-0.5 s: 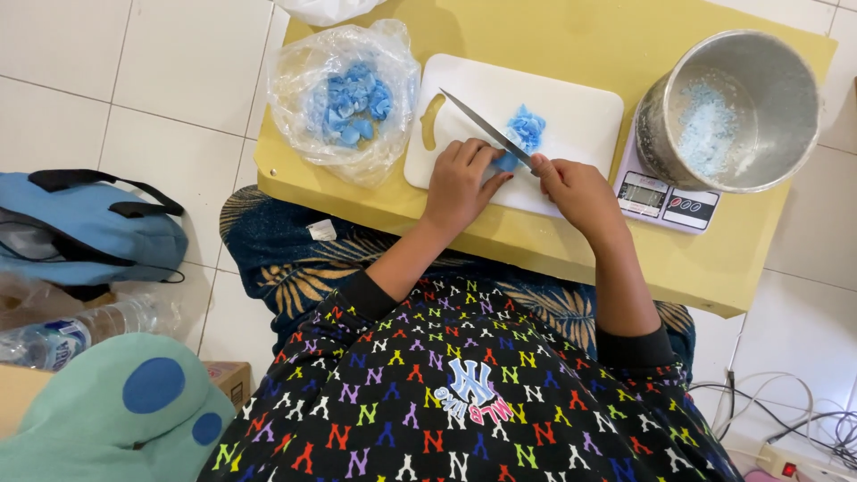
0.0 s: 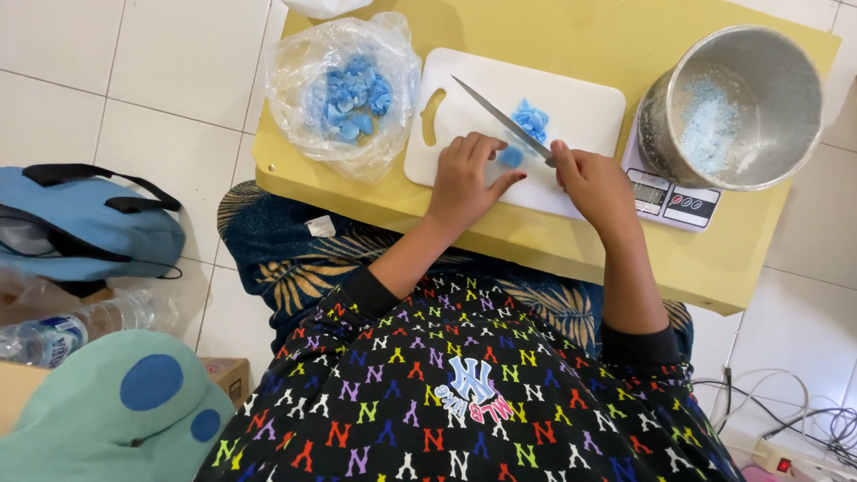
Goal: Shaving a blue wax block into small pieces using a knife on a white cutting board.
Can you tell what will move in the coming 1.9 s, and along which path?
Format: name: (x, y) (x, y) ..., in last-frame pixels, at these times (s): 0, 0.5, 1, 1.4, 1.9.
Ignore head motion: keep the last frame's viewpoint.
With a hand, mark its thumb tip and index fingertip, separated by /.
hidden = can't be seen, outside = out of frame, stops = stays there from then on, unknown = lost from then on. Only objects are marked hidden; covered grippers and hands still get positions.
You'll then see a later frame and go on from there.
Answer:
kitchen knife: (512, 125) (520, 152) (518, 150) (518, 153) (515, 161)
left hand: (524, 171)/(502, 149) (532, 107)/(522, 59) (519, 103)/(503, 64) (522, 103)/(508, 63) (516, 117)/(499, 79)

